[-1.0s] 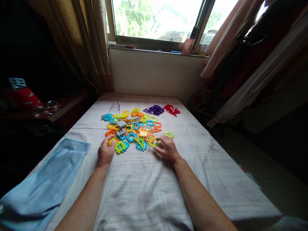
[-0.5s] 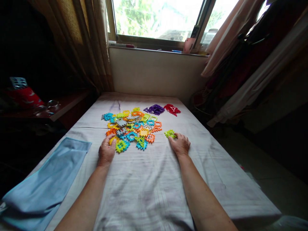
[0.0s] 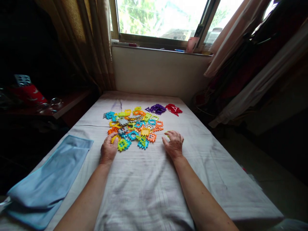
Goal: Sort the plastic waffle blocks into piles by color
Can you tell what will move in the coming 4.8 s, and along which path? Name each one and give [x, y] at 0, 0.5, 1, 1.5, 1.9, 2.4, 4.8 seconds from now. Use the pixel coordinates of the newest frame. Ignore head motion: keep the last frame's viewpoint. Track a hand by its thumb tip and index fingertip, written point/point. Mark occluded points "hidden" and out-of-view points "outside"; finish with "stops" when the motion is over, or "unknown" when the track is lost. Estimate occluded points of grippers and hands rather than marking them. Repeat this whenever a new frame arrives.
green triangular waffle block: [142, 140] [141, 139] [146, 135] [171, 133] [170, 133] hidden hidden
green four-hole waffle block: [123, 145] [123, 145] [123, 145] [123, 143] [123, 145] [126, 144] [172, 134]
left hand: [116, 138]/[116, 134] [116, 138]/[116, 134] [122, 140]/[122, 137] [126, 147]/[123, 139] [125, 149]/[121, 142] [128, 148]/[125, 141] [131, 132]/[132, 131]
right hand: [163, 137]/[164, 134] [140, 143]/[142, 138] [146, 138]/[146, 134] [173, 135]/[174, 133] [171, 135]/[170, 133] [160, 136]/[157, 134] [182, 132]/[180, 131]

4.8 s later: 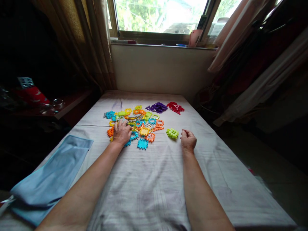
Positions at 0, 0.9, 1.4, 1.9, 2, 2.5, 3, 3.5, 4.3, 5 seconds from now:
green waffle block: [122, 114] [122, 114] [122, 114] [122, 114] [122, 114] [122, 114] [122, 114] [123, 112] [176, 126] [173, 131]
left hand: [130, 131]/[131, 131] [146, 140]/[151, 133] [136, 137]/[139, 130] [138, 124]/[135, 116] [136, 125]/[133, 118] [125, 133]/[124, 128] [101, 125]/[104, 124] [104, 125]/[107, 125] [107, 126]/[109, 126] [108, 127]/[109, 126]
right hand: [183, 131]/[181, 130] [172, 129]/[170, 131] [178, 130]/[177, 132] [180, 131]/[179, 132] [181, 130]/[179, 132] [161, 127]/[159, 128] [126, 115]/[126, 111] [122, 114]/[123, 110] [174, 127]/[176, 124] [169, 122]/[169, 121]

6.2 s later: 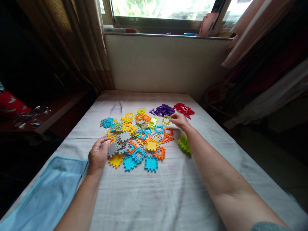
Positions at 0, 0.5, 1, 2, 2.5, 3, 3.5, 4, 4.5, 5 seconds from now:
green square frame block: [167, 121] [189, 134] [188, 136] hidden hidden hidden hidden hidden hidden hidden
solid green square block: [154, 121] [154, 121] [154, 121] [155, 120] [168, 120] [188, 134] [188, 134] [187, 134] hidden hidden
green open waffle block: hidden [152, 126] [152, 126] [152, 126] [152, 126] [152, 126] [152, 126] [152, 126] [159, 127] [181, 136]
right hand: [169, 121]/[170, 119] [193, 132]/[193, 132] [193, 133]/[192, 133] [158, 121]/[158, 121] [172, 119]/[172, 120] [192, 131]/[193, 133] unknown

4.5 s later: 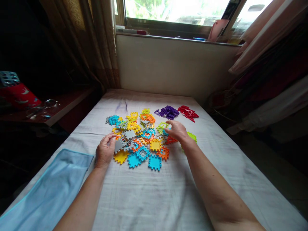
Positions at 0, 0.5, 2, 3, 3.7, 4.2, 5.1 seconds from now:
green open waffle block: [163, 128] [185, 138] hidden hidden hidden hidden hidden
green waffle block: hidden hidden hidden [148, 123] [187, 134] [185, 137] hidden
right hand: [165, 128]/[166, 123] [185, 138]/[184, 132] [164, 136]/[163, 130] [149, 127]/[148, 118] [183, 136]/[183, 131] [178, 136]/[178, 132] [126, 137]/[128, 134]

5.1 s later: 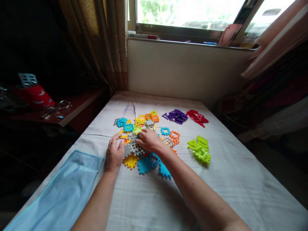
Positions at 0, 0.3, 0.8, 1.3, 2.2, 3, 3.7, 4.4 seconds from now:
solid green square block: [138, 131] [141, 132] [140, 131] [187, 134] [193, 140] stops
green triangular waffle block: hidden hidden hidden hidden hidden hidden [130, 124] [166, 141]
left hand: [122, 141]/[121, 136] [123, 141]/[124, 138] [124, 142]/[125, 138] [124, 141]/[124, 138] [128, 134]/[127, 131] [122, 133]/[124, 125] [135, 127]/[135, 126] [166, 149]/[165, 141]
right hand: [136, 140]/[137, 137] [143, 139]/[143, 140] [141, 135]/[141, 129] [186, 138]/[188, 134] [219, 137]/[214, 141] [214, 139]/[211, 141] [219, 133]/[214, 136] [179, 143]/[178, 149]

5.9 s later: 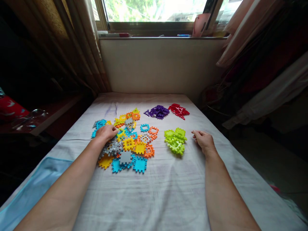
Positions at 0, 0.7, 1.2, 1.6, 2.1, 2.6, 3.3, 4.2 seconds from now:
green square frame block: [121, 134] [137, 130] [163, 130] [179, 133] [180, 132] [180, 132] hidden hidden
small green waffle block: hidden hidden hidden hidden [118, 122] [118, 122] [161, 130] [180, 132]
left hand: [117, 132]/[116, 133] [133, 130]/[132, 131] [146, 136]/[144, 133] [132, 134]/[131, 133] [114, 125]/[114, 123] [116, 127]/[115, 124] [156, 132]/[158, 129] [142, 120]/[140, 115]
right hand: [192, 131]/[191, 133] [171, 128]/[171, 131] [166, 132]/[164, 130] [181, 132]/[181, 131] [187, 130]/[186, 131] [190, 130]/[189, 131] [178, 129]/[176, 130] [184, 129]/[183, 131]

